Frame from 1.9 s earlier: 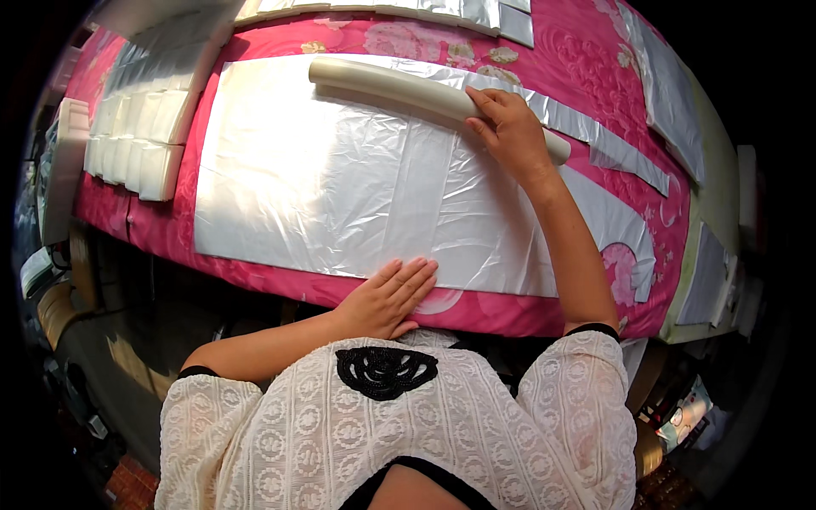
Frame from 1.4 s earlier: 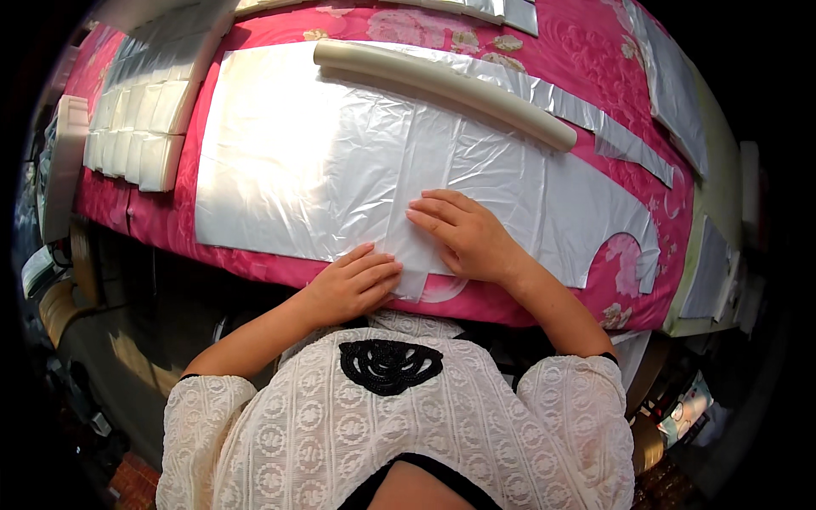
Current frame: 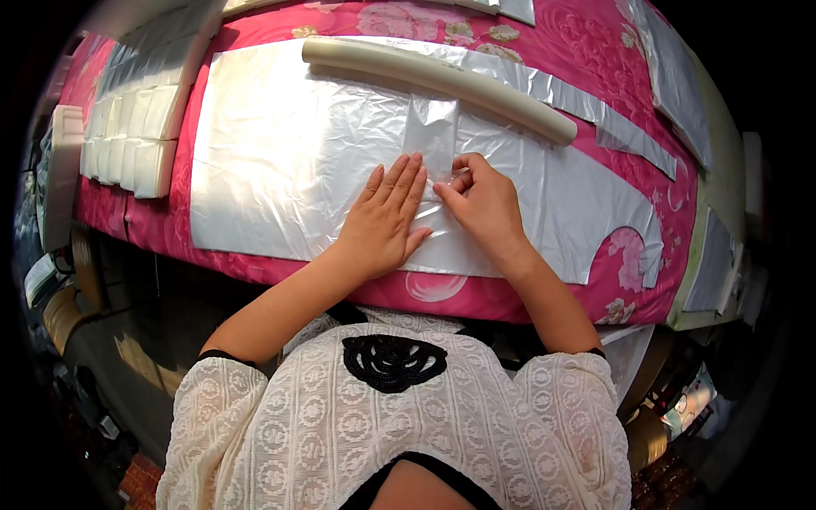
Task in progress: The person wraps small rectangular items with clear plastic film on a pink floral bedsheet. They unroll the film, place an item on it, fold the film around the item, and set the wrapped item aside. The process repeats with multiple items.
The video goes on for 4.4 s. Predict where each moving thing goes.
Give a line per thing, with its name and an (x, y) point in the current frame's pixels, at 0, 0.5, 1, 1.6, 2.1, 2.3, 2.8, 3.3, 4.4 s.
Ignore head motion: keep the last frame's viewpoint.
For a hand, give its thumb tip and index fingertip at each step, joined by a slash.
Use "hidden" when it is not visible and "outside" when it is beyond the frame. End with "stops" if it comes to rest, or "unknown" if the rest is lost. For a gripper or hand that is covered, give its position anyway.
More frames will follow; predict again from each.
thin translucent plastic apron: (432, 150) (429, 153) (421, 203) (414, 179) (419, 175) (421, 176) (416, 181) hidden outside
left hand: (425, 229)/(422, 169) (405, 199)/(410, 188) (397, 248)/(420, 224) (401, 191)/(370, 142) (415, 199)/(400, 132) (439, 217)/(419, 142) (406, 236)/(394, 173) (313, 304)/(318, 299) (325, 252)/(328, 220)
right hand: (445, 181)/(453, 163) (457, 180)/(435, 151) (441, 235)/(427, 224) (433, 180)/(444, 190) (432, 175)/(450, 198) (431, 176)/(448, 197) (427, 193)/(441, 163) (297, 308)/(282, 266) outside

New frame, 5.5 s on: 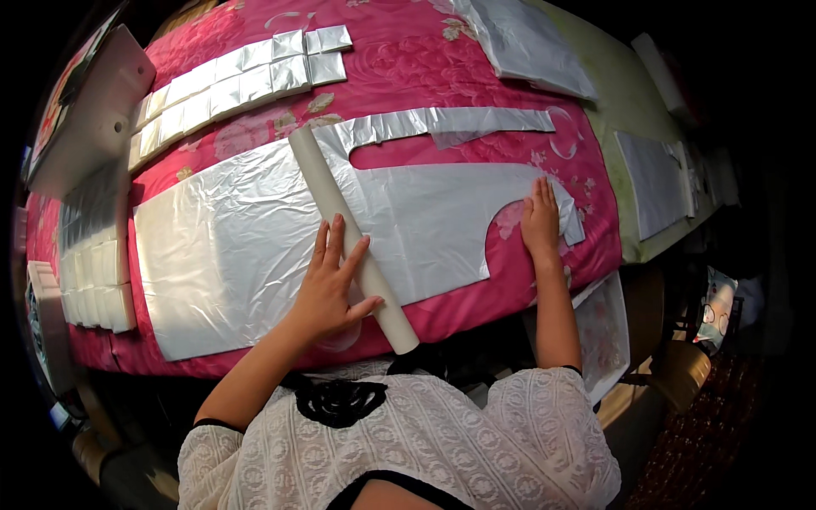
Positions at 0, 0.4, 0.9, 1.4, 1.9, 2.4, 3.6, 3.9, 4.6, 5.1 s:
thin translucent plastic apron: (306, 236) (381, 229) (296, 259) (289, 255) (279, 249) (308, 208) (264, 227) (243, 230) (269, 252) (271, 249)
left hand: (378, 299)/(366, 240) (383, 293)/(370, 237) (216, 279)/(218, 279) (277, 267)/(282, 233) (343, 256)/(333, 213) (341, 260)/(329, 216) (355, 257)/(341, 213) (354, 257)/(332, 211) (284, 294)/(238, 259) (206, 289)/(213, 269)
right hand: (523, 200)/(533, 180) (488, 209)/(494, 205) (379, 330)/(403, 302) (388, 353)/(408, 345) (358, 255)/(377, 262) (388, 108)/(376, 108) (178, 330)/(170, 298) (201, 336)/(193, 269) (344, 167)/(377, 132) (528, 112)/(511, 96)

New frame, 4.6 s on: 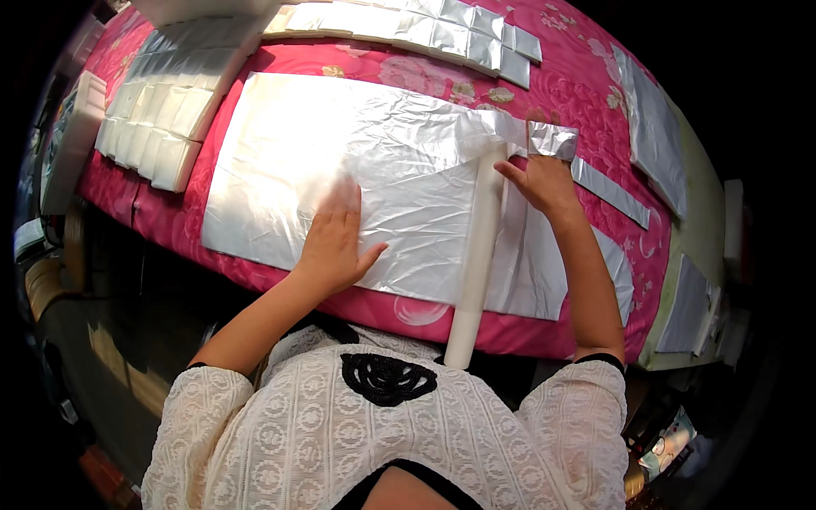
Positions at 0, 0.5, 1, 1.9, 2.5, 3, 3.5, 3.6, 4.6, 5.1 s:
white plastic pipe: (482, 236) (482, 236) (400, 231) (242, 197) (370, 208) (380, 189) (411, 272) (401, 265) (455, 234) (432, 241)
thin translucent plastic apron: (389, 198) (393, 196) (343, 201) (258, 160) (394, 163) (386, 157) (435, 247) (424, 241) (484, 195) (457, 204)
left hand: (378, 244)/(351, 186) (304, 196)/(315, 180) (187, 207)/(213, 188) (253, 306)/(252, 270) (322, 311)/(366, 301) (343, 289)/(353, 270) (373, 337)/(366, 327) (366, 335)/(361, 325) (426, 325)/(417, 292) (398, 331)/(411, 315)
right hand: (497, 165)/(528, 150) (651, 212)/(643, 190) (343, 327)/(319, 290) (230, 187)/(262, 125) (353, 186)/(351, 156) (635, 282)/(643, 285) (656, 297)/(654, 307) (656, 300)/(655, 310) (474, 207)/(454, 184) (444, 220)/(432, 197)

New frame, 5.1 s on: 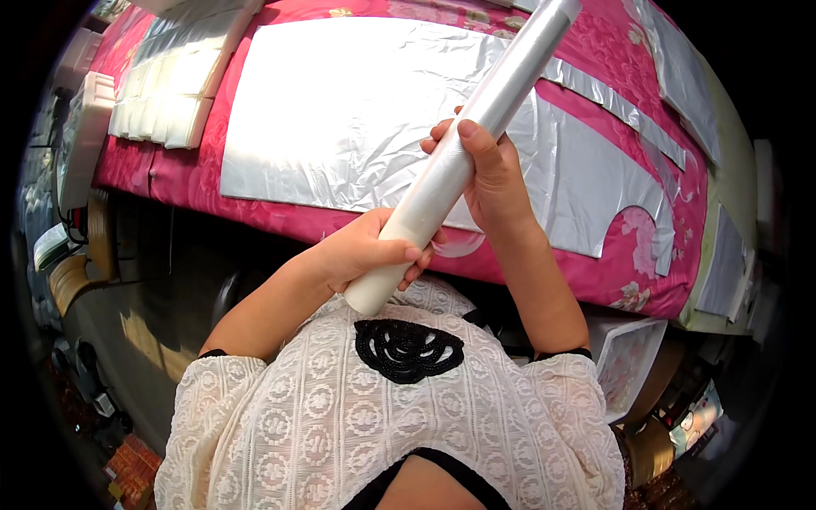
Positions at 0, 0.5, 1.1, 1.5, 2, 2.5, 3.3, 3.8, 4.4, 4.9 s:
white plastic pipe: (456, 156) (465, 143) (452, 137) (401, 187) (381, 203) (361, 235) (433, 158) (428, 164) (474, 156) (429, 56)
thin translucent plastic apron: (482, 120) (494, 102) (477, 104) (433, 154) (411, 168) (463, 139) (450, 120) (441, 116) (440, 124) (428, 157)
left hand: (423, 254)/(439, 242) (435, 238)/(433, 212) (408, 183)/(419, 200) (358, 245)/(364, 259) (345, 265)/(352, 267) (315, 279)/(330, 284) (405, 255)/(432, 201) (416, 276)/(435, 213) (408, 271)/(434, 207) (407, 259)/(437, 233)
right hand: (466, 121)/(453, 112) (482, 112)/(455, 105) (400, 168)/(407, 163) (508, 76)/(505, 74) (470, 95)/(471, 106) (533, 73)/(533, 80) (481, 56)/(484, 63) (443, 158)/(443, 121) (504, 180)/(498, 140) (445, 70)/(428, 43)

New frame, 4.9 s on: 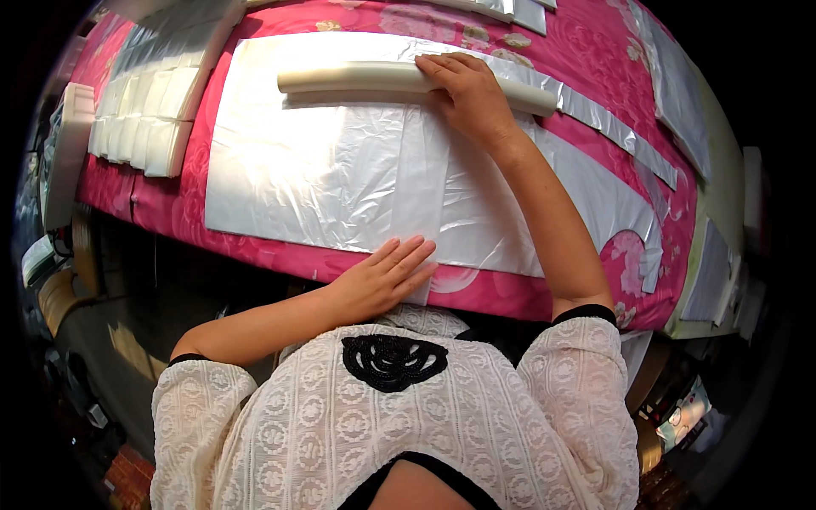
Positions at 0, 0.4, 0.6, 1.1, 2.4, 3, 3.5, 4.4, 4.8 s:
thin translucent plastic apron: (418, 185) (417, 187) (420, 195) (421, 190) (427, 159) (414, 178) (421, 176) (413, 159) (461, 91)
left hand: (399, 289)/(428, 264) (378, 299)/(402, 286) (382, 298)/(406, 277) (398, 227)/(410, 183) (407, 215)/(411, 204) (395, 219)/(401, 180) (406, 194)/(402, 138) (343, 277)/(353, 275) (321, 288)/(328, 286)
right hand: (437, 93)/(420, 64) (442, 243)/(414, 218) (435, 235)/(415, 209) (445, 212)/(437, 198) (457, 187)/(431, 169) (438, 202)/(436, 200) (430, 177)/(443, 198) (369, 189)/(379, 139) (299, 307)/(289, 268)

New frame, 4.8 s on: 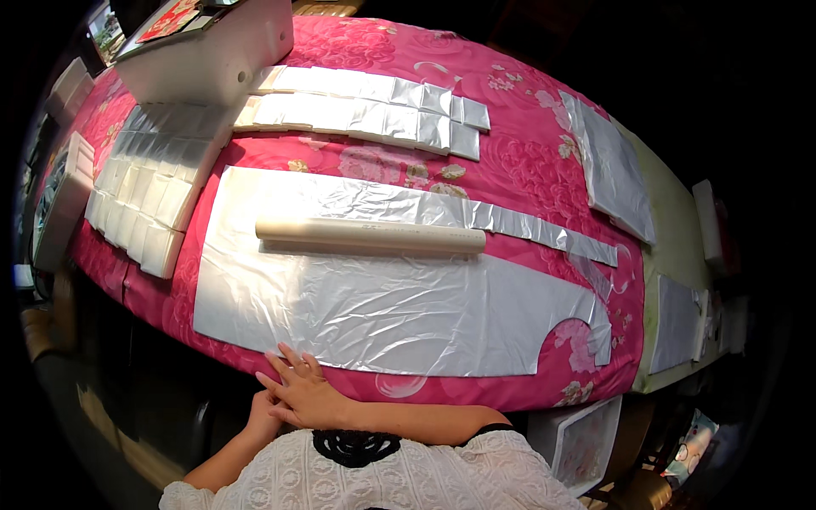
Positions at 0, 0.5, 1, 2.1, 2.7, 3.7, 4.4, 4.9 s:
white plastic pipe: (370, 236) (370, 236) (370, 236) (450, 301) stops
thin translucent plastic apron: (405, 227) (450, 158) (472, 146) stops
thin translucent plastic apron: (376, 293) (376, 293) (376, 293) (460, 297) (484, 316) (445, 344) (393, 307) (346, 278)
left hand: (294, 392)/(300, 391) (305, 372)/(304, 348) (308, 364)/(311, 340) (458, 352)/(464, 305) (454, 332)/(454, 329) (442, 331)/(435, 330) (363, 307)/(364, 300) (251, 248)/(258, 226)
right hand: (275, 406)/(266, 373) (462, 171)/(460, 168) (480, 153)/(493, 151) (589, 309)/(593, 300) (453, 363)/(462, 341) (460, 344)/(464, 335) (445, 403)/(468, 397) (431, 409)/(450, 407)

